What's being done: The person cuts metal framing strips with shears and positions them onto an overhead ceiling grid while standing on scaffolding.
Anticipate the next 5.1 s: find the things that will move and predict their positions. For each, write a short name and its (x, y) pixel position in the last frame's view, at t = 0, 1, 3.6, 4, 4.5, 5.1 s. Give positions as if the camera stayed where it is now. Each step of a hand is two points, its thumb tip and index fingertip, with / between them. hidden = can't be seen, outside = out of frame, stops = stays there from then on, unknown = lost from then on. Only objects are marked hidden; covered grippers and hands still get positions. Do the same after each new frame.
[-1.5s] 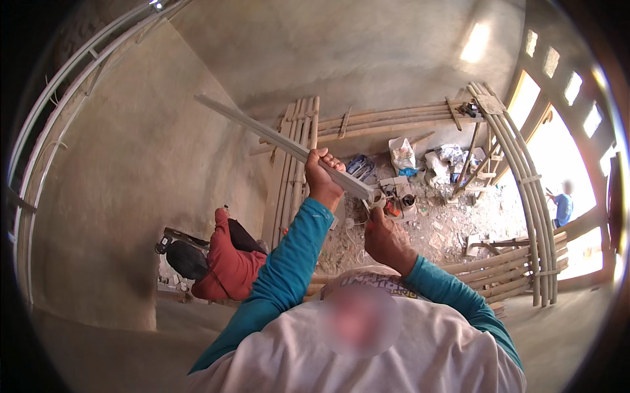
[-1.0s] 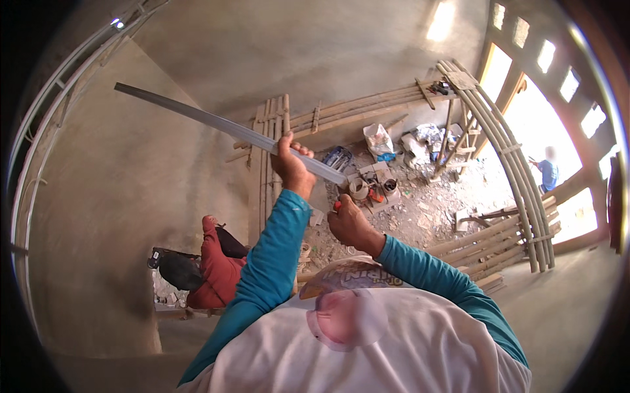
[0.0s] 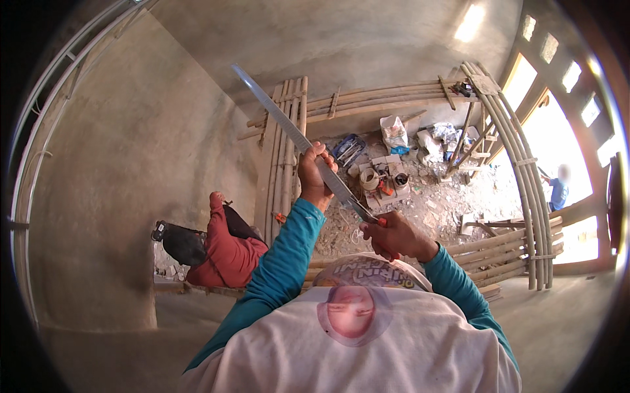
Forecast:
silver metal framing strip: (287, 126) (316, 173) (311, 142) (305, 144) stops
red-handled metal shears: (374, 218) (363, 220) (418, 188) stops
left hand: (319, 142)/(319, 152) (317, 157)/(316, 167) (368, 153)/(359, 140) (367, 154)/(356, 140) stops
right hand: (364, 227)/(372, 242) (352, 223)/(362, 220) (402, 194)/(409, 195) (399, 196)/(408, 200) (397, 195)/(404, 196) (395, 198)/(405, 202)

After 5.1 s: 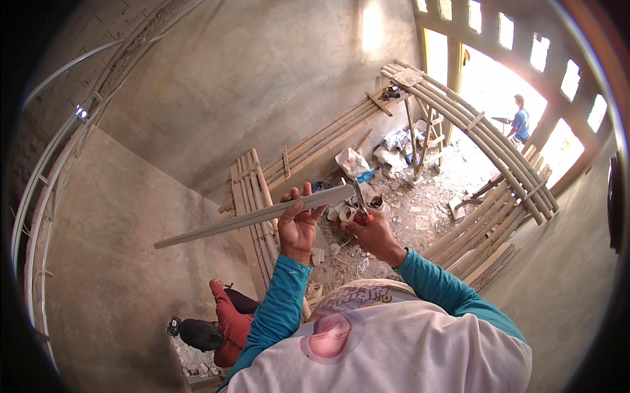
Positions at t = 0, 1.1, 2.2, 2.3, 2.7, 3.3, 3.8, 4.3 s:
silver metal framing strip: (256, 216) (228, 197) (151, 312) (141, 362) hidden hidden hidden hidden
red-handled metal shears: (364, 208) (368, 203) (196, 336) (175, 374) hidden (207, 305) hidden hidden
left hand: (302, 205)/(288, 198) (274, 266)/(266, 268) (274, 348)/(258, 360) (263, 362)/(251, 379) outside unknown
right hand: (345, 225)/(357, 225) (358, 218)/(355, 214) (208, 362)/(195, 355) outside/(170, 388) unknown

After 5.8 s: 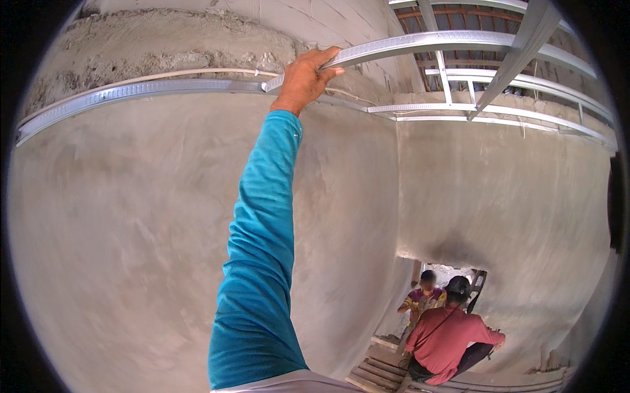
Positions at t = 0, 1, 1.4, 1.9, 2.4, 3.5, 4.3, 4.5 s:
silver metal framing strip: (438, 40) (437, 35) (434, 39) (425, 54) (427, 44) (296, 285) (413, 325) (428, 345)
left hand: (341, 73)/(339, 51) (334, 69)/(330, 47) (334, 68)/(334, 49) (343, 74)/(346, 55) (338, 70)/(339, 51) (395, 312)/(392, 304) (454, 383)/(454, 375) (454, 371)/(457, 368)

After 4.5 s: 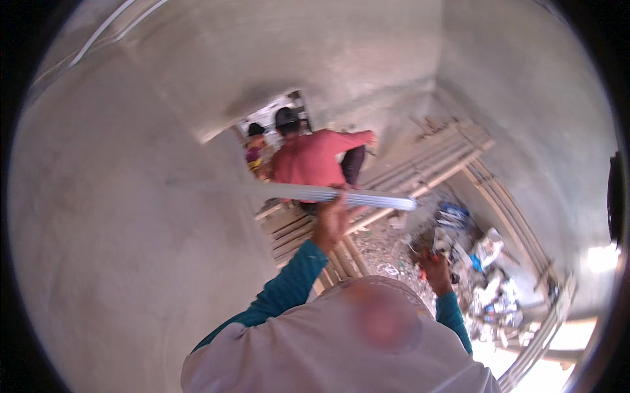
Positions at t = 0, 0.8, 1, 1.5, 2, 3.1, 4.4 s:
silver metal framing strip: (290, 192) (326, 196) (325, 198) (326, 200) (323, 200) (227, 158) hidden
red-handled metal shears: (432, 254) (416, 220) (414, 221) (421, 225) (414, 228) (434, 228) hidden
left hand: (343, 194)/(344, 189) (338, 191)/(345, 188) (339, 192)/(346, 189) (342, 194)/(348, 192) (345, 195)/(351, 192) (291, 194)/(291, 192) unknown
right hand: (420, 257)/(421, 250) (403, 228)/(410, 218) (401, 229)/(409, 221) (401, 232)/(411, 227) (395, 237)/(407, 229) (410, 246)/(414, 240) (371, 237)/(375, 224)

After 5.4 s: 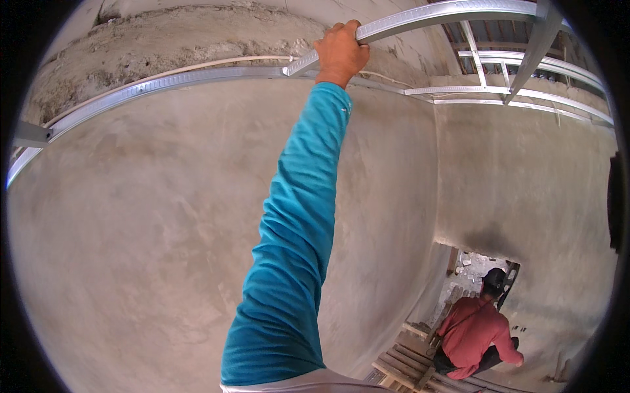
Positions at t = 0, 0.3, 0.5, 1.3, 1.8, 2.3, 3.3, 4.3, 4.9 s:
silver metal framing strip: (433, 13) (434, 13) (450, 4) (429, 10) (437, 11) (434, 12) (437, 13) (431, 16) (429, 17)
red-handled metal shears: hidden hidden hidden (505, 379) (580, 123) (547, 63) (545, 59) (541, 50) (538, 49)
left hand: (362, 44)/(356, 31) (360, 46)/(355, 32) (345, 50)/(340, 33) (527, 40)/outside (533, 44)/(506, 0) (529, 44)/(507, 6) (529, 42)/(508, 5) (530, 44)/(506, 11) (526, 41)/(506, 11)
right hand: outside outside outside (501, 378)/(504, 374) (572, 137)/(569, 131) (539, 81)/(542, 85) (542, 70)/(541, 77) (538, 67)/(541, 71) (536, 65)/(539, 70)

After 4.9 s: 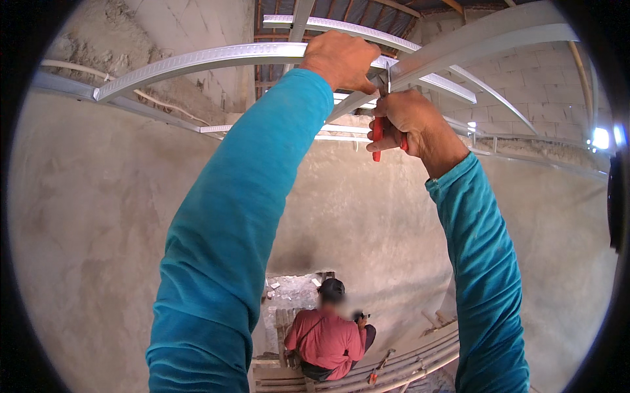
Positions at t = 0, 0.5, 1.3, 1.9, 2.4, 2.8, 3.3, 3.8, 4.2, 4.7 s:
silver metal framing strip: (281, 53) (286, 50) (397, 41) (302, 240) (361, 333) (406, 364) (418, 376) (415, 379) stops
red-handled metal shears: (385, 95) (426, 82) (465, 291) (440, 361) (420, 376) (422, 387) outside outside stops
left hand: (372, 88)/(364, 61) (376, 88)/(368, 60) (391, 19)/(375, 2) (319, 255)/(307, 248) (369, 342)/(363, 337) (405, 377)/(404, 370) (410, 389)/(410, 379) (402, 390)/(404, 378) (399, 390)/(406, 376) (394, 392)/(403, 376)
right hand: (378, 108)/(377, 112) (419, 101)/(413, 99) (458, 295)/(456, 285) (434, 363)/(432, 359) (409, 384)/(409, 377) outside outside outside stops

